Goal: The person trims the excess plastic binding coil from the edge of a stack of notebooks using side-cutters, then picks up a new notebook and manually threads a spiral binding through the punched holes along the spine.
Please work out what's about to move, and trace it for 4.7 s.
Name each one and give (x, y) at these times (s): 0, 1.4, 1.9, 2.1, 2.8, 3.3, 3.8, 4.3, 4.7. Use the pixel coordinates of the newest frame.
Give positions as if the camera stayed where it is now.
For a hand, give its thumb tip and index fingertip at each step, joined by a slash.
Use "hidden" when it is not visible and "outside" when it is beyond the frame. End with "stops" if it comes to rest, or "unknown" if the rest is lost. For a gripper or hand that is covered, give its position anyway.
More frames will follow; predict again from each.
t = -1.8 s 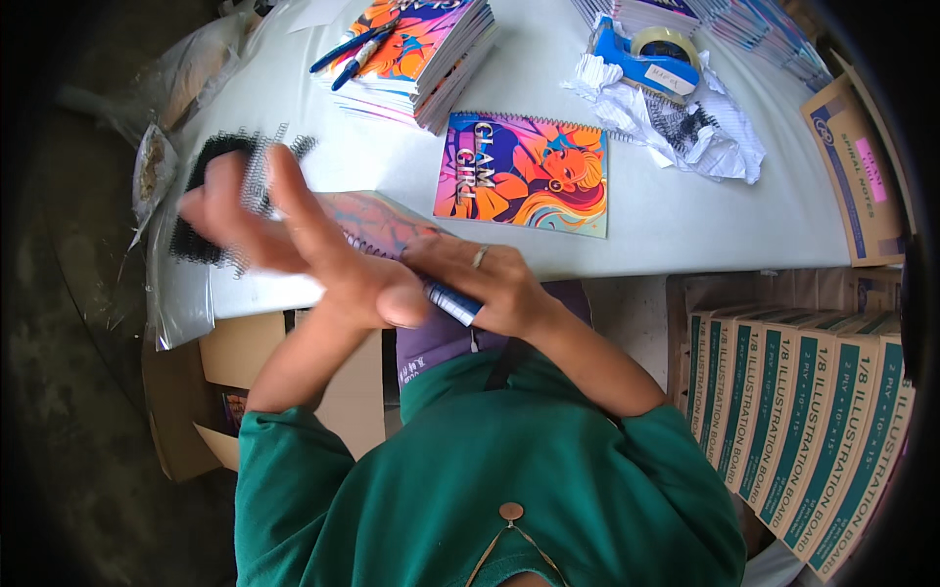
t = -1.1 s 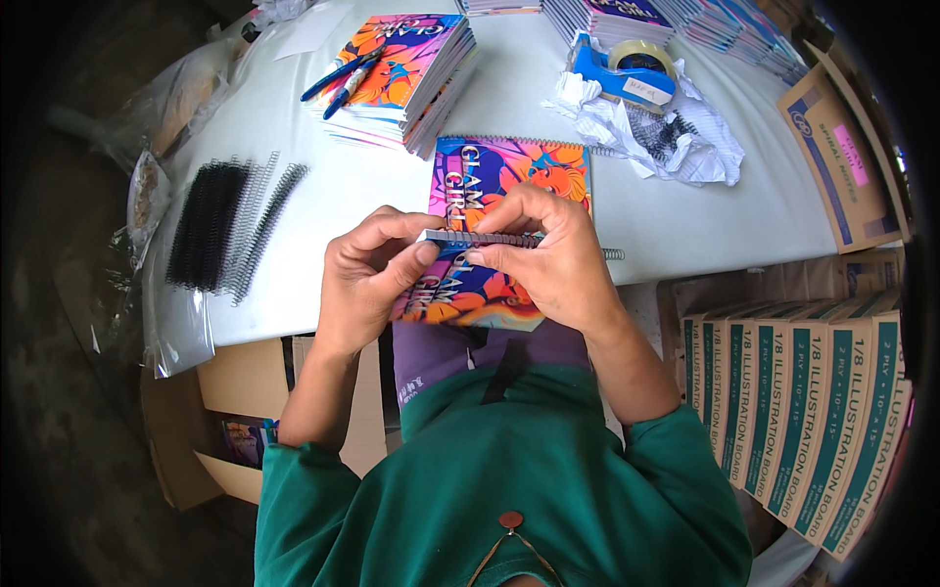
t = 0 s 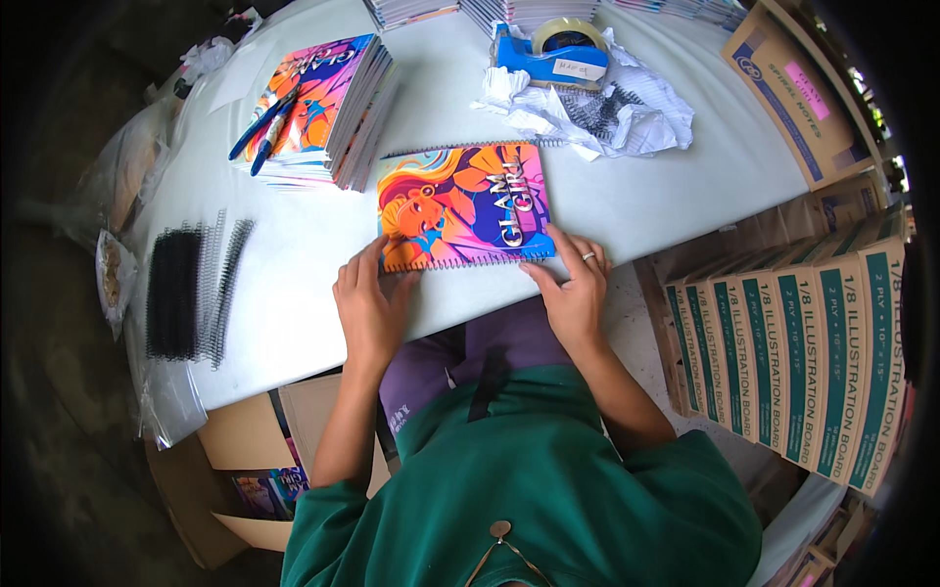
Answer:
Glam Girl notebook: (305, 94) (416, 265) (416, 277) (420, 259) (413, 268) (410, 279) (405, 321) (410, 283) (398, 322)
black spiral coil: (467, 263) hidden hidden hidden hidden (451, 249) stops
black spiral coil: hidden hidden (207, 274) (213, 289) (251, 330) (241, 295) (243, 329) (244, 276) (218, 350)
left hand: (415, 279)/(386, 239) (355, 301)/(338, 267) (203, 263)/(198, 261) (207, 265)/(212, 250) (243, 266)/(268, 293) (280, 298)/(267, 271) (352, 343)/(232, 293) (300, 310)/(300, 276) (243, 346)/(122, 319)
right hand: (526, 267)/(548, 226) (460, 289)/(453, 265) (456, 276)/(437, 245) (457, 263)/(441, 231) (453, 271)/(436, 251) (450, 281)/(426, 262) (449, 322)/(420, 310) (468, 289)/(442, 269) (437, 336)/(412, 315)

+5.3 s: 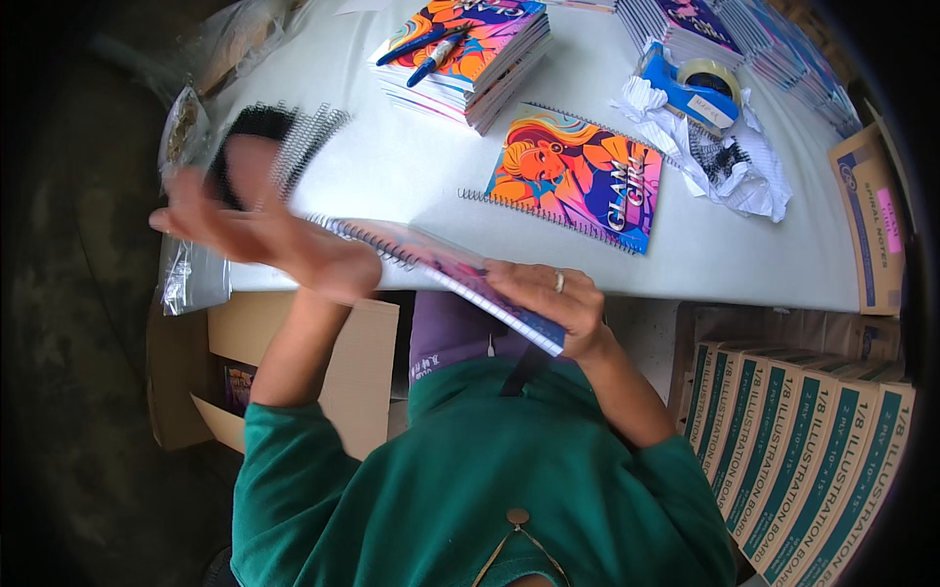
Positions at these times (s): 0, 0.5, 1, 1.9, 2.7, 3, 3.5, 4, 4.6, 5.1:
Glam Girl notebook: (455, 279) (458, 257) (439, 236) (542, 277) (594, 173) (577, 177) (570, 173) stops
Glam Girl notebook: (458, 40) (458, 40) (458, 40) (458, 40) (458, 40) (458, 40) (458, 40) (474, 7) (470, 38) outside
black spiral coil: (338, 227) (372, 210) (407, 219) (601, 229) (615, 129) (596, 129) stops
left hand: (484, 272)/(442, 271) (477, 381)/(493, 307) (521, 314)/(474, 238) (515, 207)/(522, 186) (525, 151)/(513, 117) (516, 239)/(507, 198) (487, 113)/(482, 80) (461, 7)/(448, 19) (492, 91)/(493, 71) outside
right hand: (508, 305)/(495, 274) (512, 293)/(501, 258) (480, 284)/(469, 245) (557, 214)/(556, 215) (633, 222)/(652, 196) (621, 249)/(648, 223) (611, 253)/(640, 228) (629, 248)/(658, 221) (614, 246)/(637, 214) (610, 245)/(627, 216)

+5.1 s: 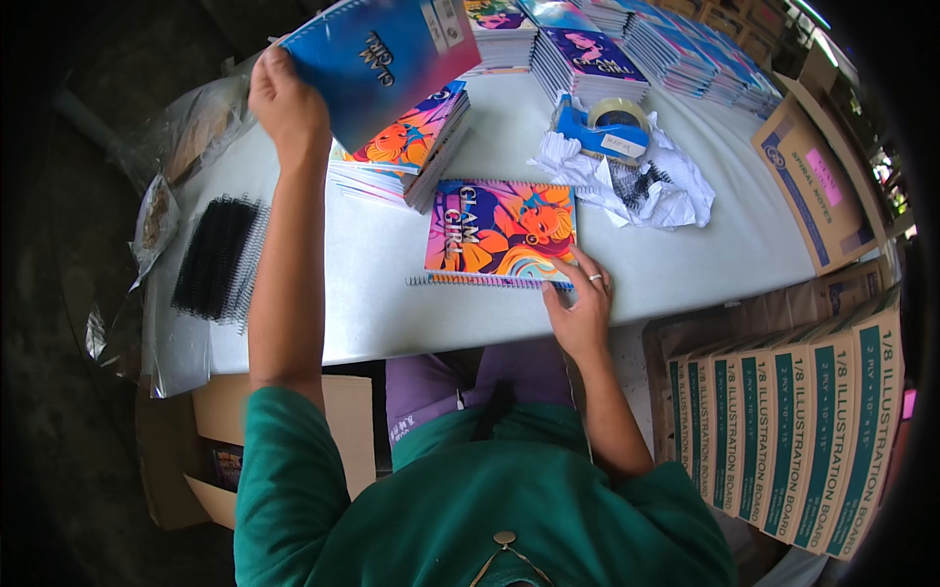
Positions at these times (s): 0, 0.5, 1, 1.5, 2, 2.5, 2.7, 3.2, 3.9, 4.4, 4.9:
Glam Girl notebook: (385, 59) (450, 301) (439, 304) (453, 286) (451, 290) (448, 293) (441, 301) (441, 316) (425, 341) (410, 322) (432, 336)
black spiral coil: hidden hidden (265, 253) (283, 264) (309, 295) (294, 268) (302, 279) (298, 274) (312, 302) (351, 303) (361, 291)
left hand: (274, 48)/(301, 48) (369, 313)/(360, 283) (272, 243)/(258, 240) (292, 272)/(307, 246) (322, 259)/(332, 304) (337, 281)/(331, 253) (346, 278)/(337, 250) (401, 362)/(329, 294) (393, 333)/(295, 270) (453, 418)/(432, 350) (458, 394)/(404, 302)
right hand: (549, 286)/(559, 257) (494, 306)/(501, 288) (491, 314)/(475, 290) (497, 291)/(489, 263) (497, 294)/(486, 269) (496, 299)/(484, 276) (494, 307)/(475, 285) (483, 329)/(467, 307) (465, 349)/(449, 326) (463, 348)/(451, 316) (447, 345)/(434, 310)

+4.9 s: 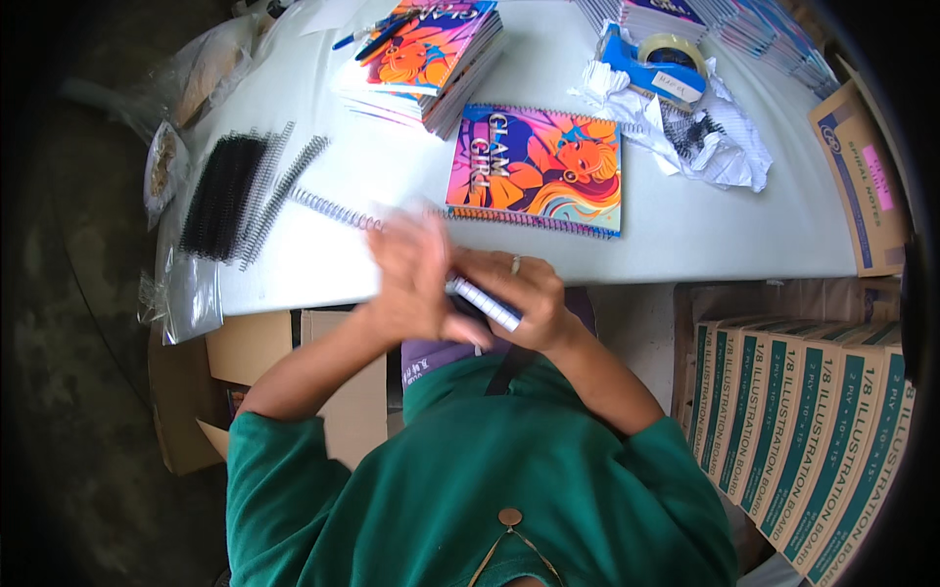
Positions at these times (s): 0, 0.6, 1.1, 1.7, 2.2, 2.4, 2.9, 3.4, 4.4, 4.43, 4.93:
Glam Girl notebook: (449, 279) (449, 258) (487, 309) (489, 213) (539, 165) stops
Glam Girl notebook: (421, 43) (421, 43) (421, 43) (421, 43) (421, 43) (421, 43) (395, 17) (480, 239) (481, 229) (480, 229) (472, 240)
black spiral coil: (370, 225) (383, 229) (535, 242) (530, 227) (527, 220) (515, 217) stops
black spiral coil: hidden hidden hidden hidden hidden hidden hidden hidden (313, 238) (312, 238) (299, 222)
left hand: (475, 348)/(417, 239) (508, 353)/(487, 273) (408, 224)/(419, 210) (421, 188)/(369, 114) (462, 185)/(444, 164) (440, 99)/(425, 65) (233, 31)/(270, 17) (400, 256)/(399, 230) (336, 201)/(347, 227) (334, 199)/(347, 226) (334, 225)/(341, 195)
right hand: (467, 290)/(453, 250) (447, 301)/(438, 248) (456, 242)/(459, 226) (536, 184)/(576, 139) (590, 224)/(630, 195) (589, 225)/(635, 193) (625, 190)/(666, 151) (521, 264)/(517, 243) (525, 240)/(517, 210) (524, 243)/(516, 213) (520, 254)/(509, 227)

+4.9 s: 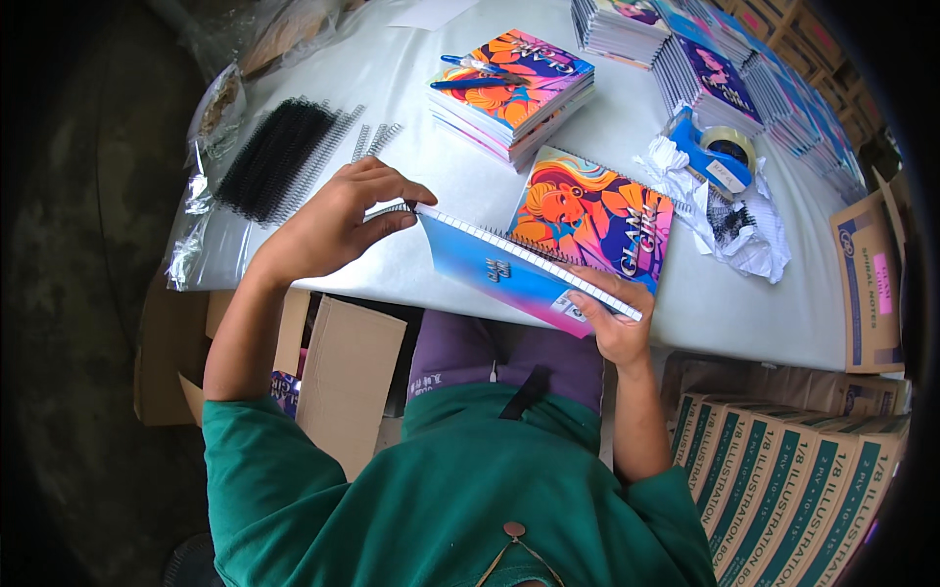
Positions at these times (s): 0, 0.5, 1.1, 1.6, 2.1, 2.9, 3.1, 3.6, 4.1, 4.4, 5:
Glam Girl notebook: (523, 273) (507, 272) (498, 290) (514, 295) (483, 302) (476, 270) (483, 263) (470, 268) (570, 335) (559, 295) (601, 211)
black spiral coil: (374, 210) (369, 208) (340, 207) (389, 213) (377, 231) (405, 222) (434, 214) (427, 234) (612, 282) (610, 278) (623, 167)
left hand: (410, 223)/(423, 197) (394, 226)/(406, 184) (421, 284)/(332, 191) (448, 346)/(415, 252) (460, 331)/(407, 242) (497, 390)/(501, 337) (499, 385)/(496, 298) (532, 360)/(535, 285) (494, 253)/(508, 232) (548, 250)/(548, 237) (537, 188)/(530, 159)
right hand: (572, 296)/(570, 270) (559, 296)/(550, 268) (537, 319)/(529, 291) (534, 320)/(531, 292) (524, 317)/(516, 293) (516, 307)/(512, 271) (505, 308)/(502, 269) (494, 305)/(494, 261) (554, 283)/(566, 238) (567, 271)/(582, 258) (631, 251)/(661, 219)

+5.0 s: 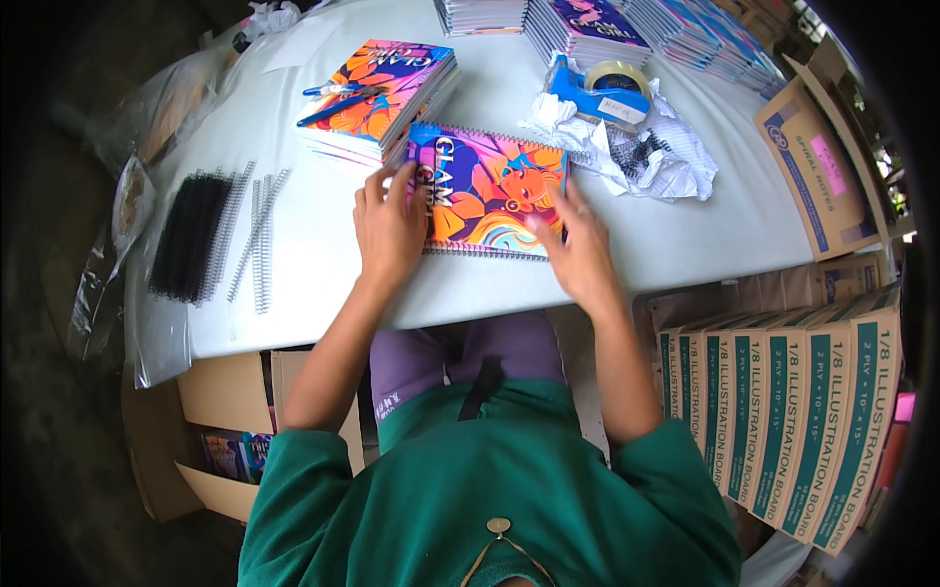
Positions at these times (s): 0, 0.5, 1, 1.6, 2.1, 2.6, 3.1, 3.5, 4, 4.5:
Glam Girl notebook: (489, 189) (487, 201) (497, 187) (504, 176) (499, 179) stops
Glam Girl notebook: (376, 90) (376, 90) (376, 90) (376, 90) (376, 90) (379, 96) (396, 55) (443, 252) (436, 263) (440, 243)
black spiral coil: (502, 138) (503, 145) (513, 133) (521, 128) (513, 130) stops
black spiral coil: hidden hidden hidden hidden hidden hidden hidden hidden (229, 231) (279, 264)
left hand: (420, 189)/(404, 164) (444, 260)/(414, 199) (444, 243)/(415, 175) (440, 229)/(411, 177) (429, 244)/(413, 193) (354, 152)/(363, 126) (255, 78)/(269, 51) (380, 277)/(378, 251) (233, 215)/(227, 217) (297, 238)/(313, 250)
right hand: (531, 219)/(556, 176) (537, 265)/(566, 224) (543, 254)/(573, 217) (550, 257)/(573, 229) (543, 254)/(572, 214) (547, 250)/(584, 206) (575, 210)/(622, 157) (489, 263)/(497, 242) (485, 260)/(473, 229) (488, 246)/(481, 217)

